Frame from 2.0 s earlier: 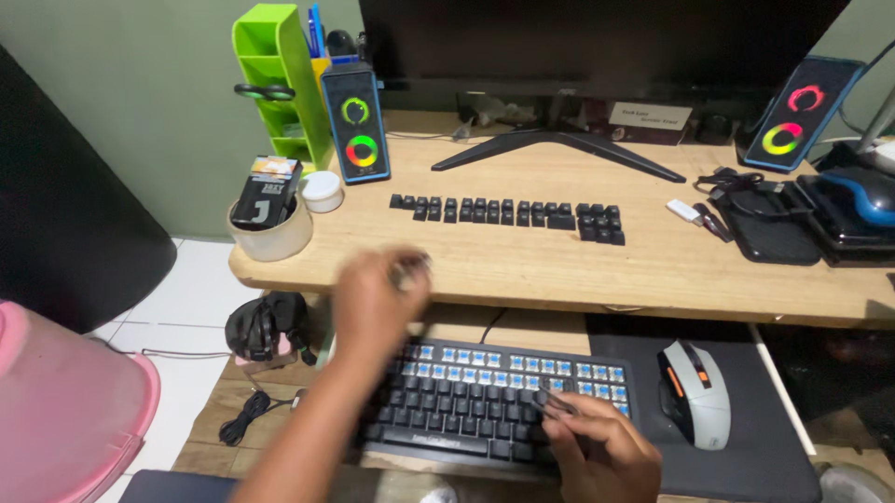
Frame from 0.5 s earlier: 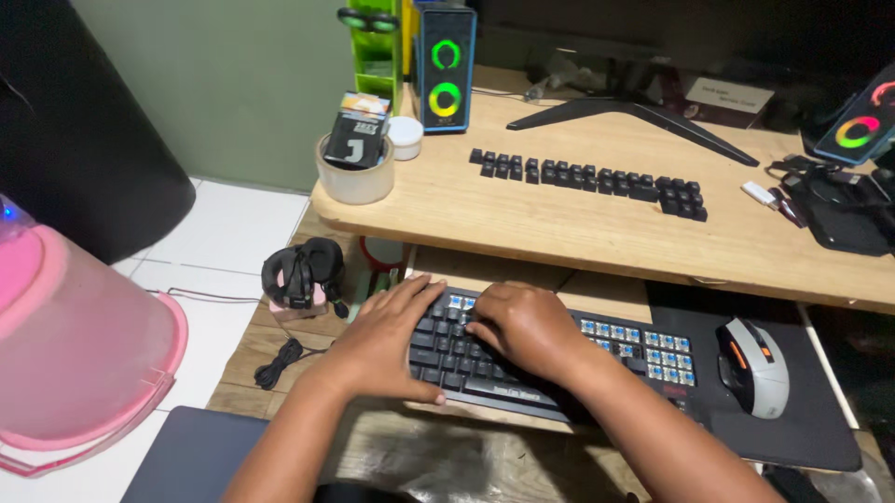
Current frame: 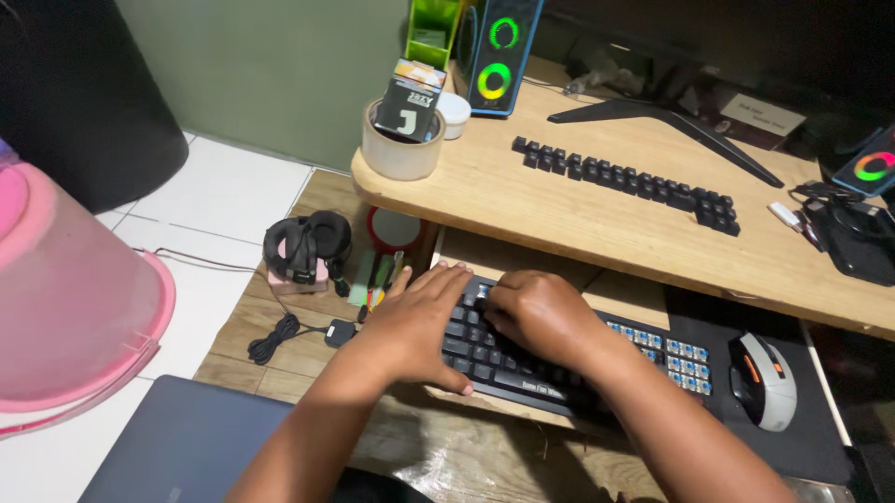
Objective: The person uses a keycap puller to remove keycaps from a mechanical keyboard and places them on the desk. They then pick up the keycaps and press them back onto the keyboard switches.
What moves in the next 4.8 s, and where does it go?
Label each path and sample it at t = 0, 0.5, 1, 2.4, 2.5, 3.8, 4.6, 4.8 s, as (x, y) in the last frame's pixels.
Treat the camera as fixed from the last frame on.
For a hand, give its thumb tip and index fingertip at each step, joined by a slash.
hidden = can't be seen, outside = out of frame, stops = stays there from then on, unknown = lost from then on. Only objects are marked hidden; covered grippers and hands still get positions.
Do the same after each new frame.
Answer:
keycap puller: hidden (544, 256) (586, 349) (676, 359) (679, 360) hidden (542, 299) (576, 337)
black keycap: hidden (526, 258) (577, 355) (516, 148) (519, 151) stops
black keycap: hidden hidden hidden hidden hidden hidden (520, 295) (559, 335)
left hand: (463, 392)/(462, 269) (463, 395)/(462, 270) (579, 374)/(577, 339) (516, 154)/(495, 154) (518, 156)/(497, 154) (470, 386)/(456, 271) (477, 375)/(474, 268) (521, 380)/(505, 294)
right hand: (493, 322)/(496, 307) (541, 285)/(552, 277) (590, 364)/(604, 362) (671, 376)/(690, 374) (672, 376)/(690, 374) (482, 318)/(487, 303) (545, 315)/(567, 299) (572, 350)/(589, 348)

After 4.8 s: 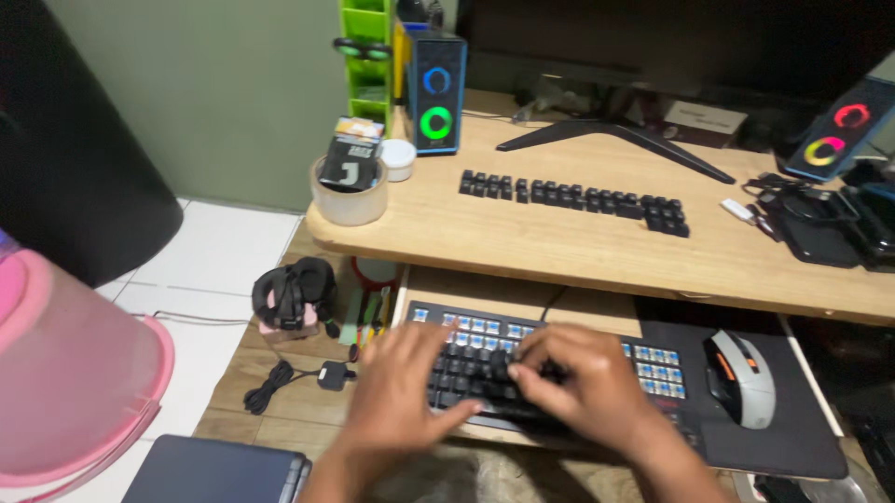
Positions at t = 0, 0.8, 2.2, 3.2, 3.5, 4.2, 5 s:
keycap puller: (515, 362) (606, 385) (601, 361) hidden hidden hidden (428, 300)
black keycap: (499, 362) (458, 203) (455, 185) stops
left hand: (473, 409)/(448, 327) (467, 220)/(457, 206) (459, 356)/(428, 269) (426, 425)/(403, 307) (427, 424)/(405, 310) (427, 422)/(410, 325) (430, 419)/(406, 304)
right hand: (511, 375)/(528, 371) (603, 397)/(616, 399) (606, 371)/(615, 365) (434, 344)/(442, 330) (429, 344)/(436, 332) (425, 348)/(432, 334) (437, 310)/(455, 301)

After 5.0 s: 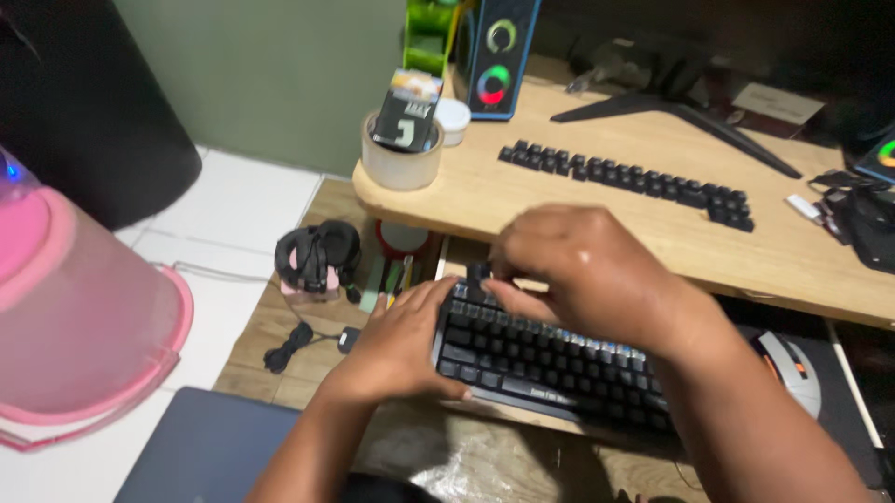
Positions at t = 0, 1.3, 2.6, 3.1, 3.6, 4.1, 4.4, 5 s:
keycap puller: (492, 275) (566, 409) (566, 343) (481, 326) hidden hidden hidden (539, 315)
black keycap: (478, 274) (473, 168) (492, 151) stops
wide black keycap: hidden hidden (461, 323) (461, 323) (461, 323) (479, 321) (491, 320) (519, 317)
left hand: (468, 396)/(446, 277) (482, 175)/(463, 162) (491, 377)/(451, 298) (484, 400)/(433, 325) (480, 396)/(432, 324) (480, 400)/(445, 286) (493, 399)/(447, 284) (515, 361)/(490, 317)
right hand: (502, 287)/(522, 278) (578, 412)/(572, 428) (576, 351)/(580, 345) (486, 339)/(492, 329) (480, 343)/(486, 325) (468, 338)/(466, 319) (469, 331)/(467, 317) (535, 323)/(559, 321)

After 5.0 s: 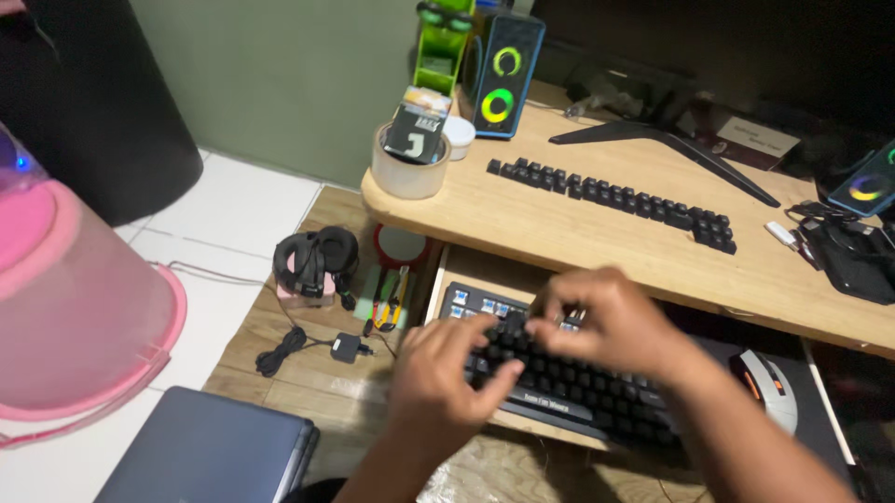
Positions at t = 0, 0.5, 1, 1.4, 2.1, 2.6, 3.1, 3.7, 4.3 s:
keycap puller: (533, 323) (613, 349) (576, 395) (598, 411) (630, 398) (622, 400) (564, 341) (475, 329) hidden
wide black keycap: (513, 324) (533, 315) (485, 188) (479, 184) (480, 182) (481, 179) (492, 179) stops
left hand: (508, 366)/(485, 323) (551, 320)/(535, 296) (508, 199)/(472, 191) (502, 193)/(468, 197) (500, 189)/(466, 194) (498, 186)/(467, 191) (507, 334)/(474, 253) (470, 408)/(447, 295) (471, 405)/(454, 297)
right hand: (529, 330)/(552, 329) (608, 373)/(620, 370) (595, 432)/(593, 409) (611, 441)/(616, 422) (638, 417)/(647, 423) (627, 415)/(635, 419) (568, 360)/(577, 352) (476, 346)/(487, 331) (483, 351)/(482, 334)

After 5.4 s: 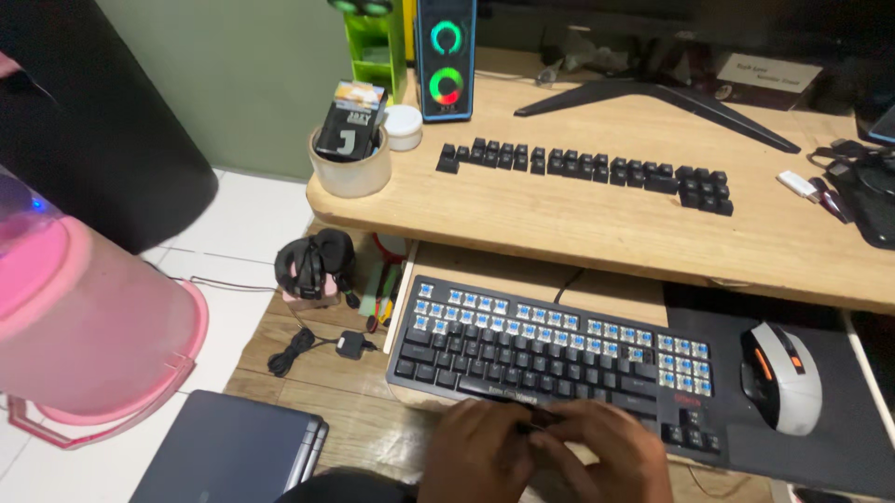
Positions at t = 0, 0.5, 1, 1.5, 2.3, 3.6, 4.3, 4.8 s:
keycap puller: (543, 416) (561, 414) (548, 410) (543, 425) (525, 346) hidden (508, 265) (550, 395)
black keycap: (524, 425) (454, 193) (460, 179) (458, 176) (468, 177) stops
black keycap: hidden hidden hidden hidden hidden hidden (486, 264) (538, 401)
left hand: (521, 438)/(521, 416) (468, 200)/(451, 187) (465, 186)/(450, 178) (462, 183)/(449, 166) (463, 335)/(441, 241) (434, 409)/(427, 291) (437, 410)/(431, 289) (529, 411)/(533, 380)
right hand: (540, 437)/(548, 429) (570, 439)/(579, 429) (590, 438)/(568, 411) (580, 450)/(564, 423) (526, 360)/(536, 352) (470, 350)/(475, 342) (521, 287)/(543, 276) (554, 411)/(572, 406)

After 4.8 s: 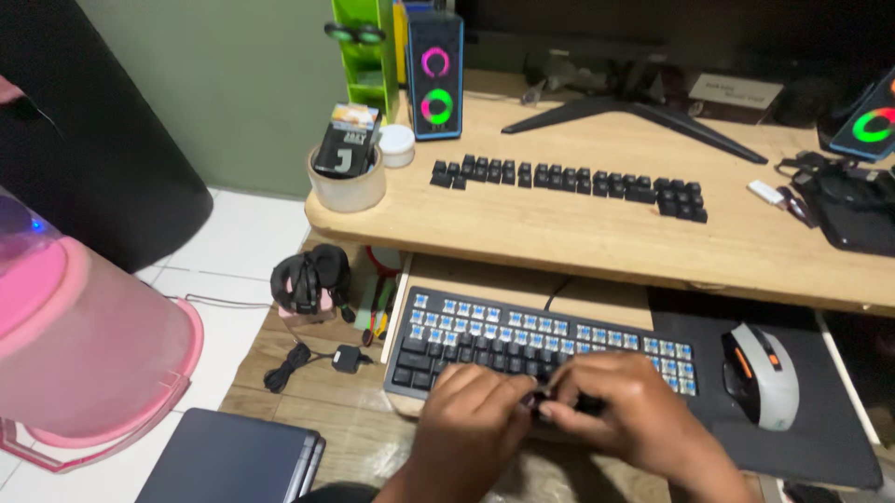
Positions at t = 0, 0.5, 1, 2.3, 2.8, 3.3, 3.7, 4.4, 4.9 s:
keycap puller: (544, 395) (573, 390) (574, 383) (544, 399) (527, 376) (508, 352) (463, 344) (485, 348) (507, 351)
black keycap: (533, 401) (554, 395) (542, 384) (473, 196) stops
left hand: (525, 411)/(527, 380) (566, 410)/(566, 376) (563, 387)/(551, 372) (475, 201)/(476, 193) (455, 199)/(455, 170) (475, 420)/(423, 342) (474, 419)/(422, 337) (467, 425)/(450, 300) (478, 408)/(453, 306)
right hand: (548, 411)/(566, 405) (570, 408)/(585, 403) (561, 411)/(577, 403) (531, 420)/(550, 414) (547, 419)/(560, 410) (513, 363)/(521, 353) (466, 359)/(477, 347) (470, 366)/(472, 348) (510, 364)/(538, 361)

